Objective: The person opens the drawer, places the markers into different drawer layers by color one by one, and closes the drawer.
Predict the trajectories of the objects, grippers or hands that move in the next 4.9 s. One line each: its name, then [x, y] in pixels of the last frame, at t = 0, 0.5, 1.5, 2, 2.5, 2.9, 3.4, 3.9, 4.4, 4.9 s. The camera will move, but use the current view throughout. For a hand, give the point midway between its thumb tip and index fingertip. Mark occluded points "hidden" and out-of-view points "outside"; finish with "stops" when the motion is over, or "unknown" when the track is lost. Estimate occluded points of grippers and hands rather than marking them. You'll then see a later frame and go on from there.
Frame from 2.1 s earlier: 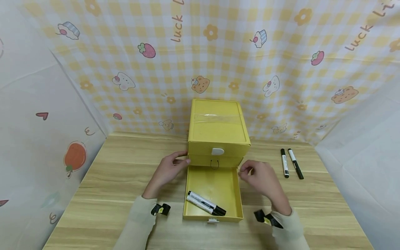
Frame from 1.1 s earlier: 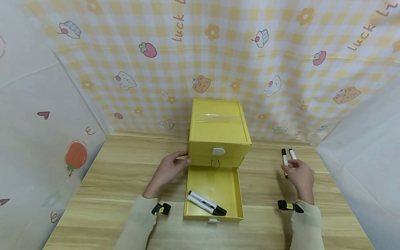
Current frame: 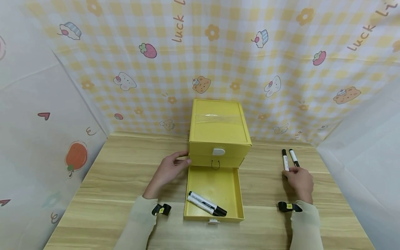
white marker with black cap: [286, 163] [282, 161] [275, 151] [274, 149] [277, 150] [272, 153] [251, 162] [233, 169] [222, 174] [217, 180]
right hand: [286, 173] [285, 172] [281, 162] [283, 160] [286, 162] [282, 166] [263, 173] [244, 178] [232, 180] [226, 186]

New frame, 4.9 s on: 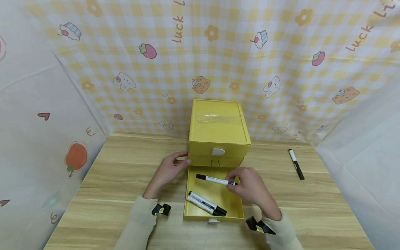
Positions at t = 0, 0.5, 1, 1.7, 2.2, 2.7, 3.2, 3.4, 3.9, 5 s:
white marker with black cap: [216, 180] [214, 187] [213, 188] [208, 190] [208, 190] [207, 190] [209, 171] stops
right hand: [226, 186] [223, 191] [221, 193] [216, 197] [215, 198] [213, 196] [229, 180] [243, 172] [278, 162] [301, 171]

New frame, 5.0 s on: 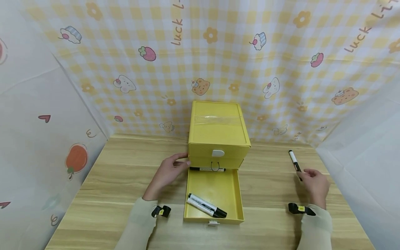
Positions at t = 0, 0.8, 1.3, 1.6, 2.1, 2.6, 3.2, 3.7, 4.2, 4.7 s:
black marker with white cap: [296, 165] [296, 165] [293, 164] [289, 162] [284, 158] [280, 155] [277, 152] [278, 154] [274, 156] [260, 162]
right hand: [301, 172] [301, 174] [298, 174] [295, 172] [290, 168] [288, 164] [287, 163] [288, 163] [285, 166] [272, 173]

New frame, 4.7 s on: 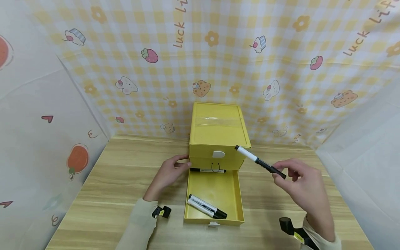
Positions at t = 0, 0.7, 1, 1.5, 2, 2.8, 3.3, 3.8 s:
black marker with white cap: [260, 162] [234, 172] [227, 177] [223, 181] [219, 185] [217, 185] [208, 197] [208, 197]
right hand: [272, 174] [246, 180] [239, 183] [234, 186] [229, 191] [222, 195] [222, 194] [226, 191]

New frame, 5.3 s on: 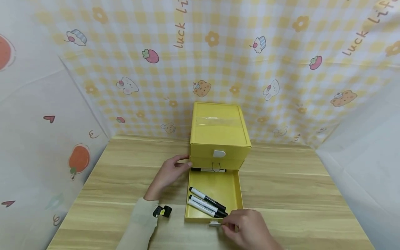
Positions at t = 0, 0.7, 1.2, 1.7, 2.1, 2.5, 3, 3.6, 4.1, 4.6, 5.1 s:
black marker with white cap: [208, 199] [208, 199] [207, 198] [207, 193] [207, 188] [206, 186] [207, 180] [211, 173] [216, 172] hidden hidden
yellow drawer with white handle: [214, 197] [214, 196] [215, 196] [214, 191] [214, 189] [214, 187] [214, 184] [213, 181] [214, 178] [214, 176] [214, 174]
right hand: [219, 228] [217, 228] [218, 226] [218, 218] [217, 213] [217, 209] [217, 201] [217, 193] [217, 186] [217, 181] [216, 179]

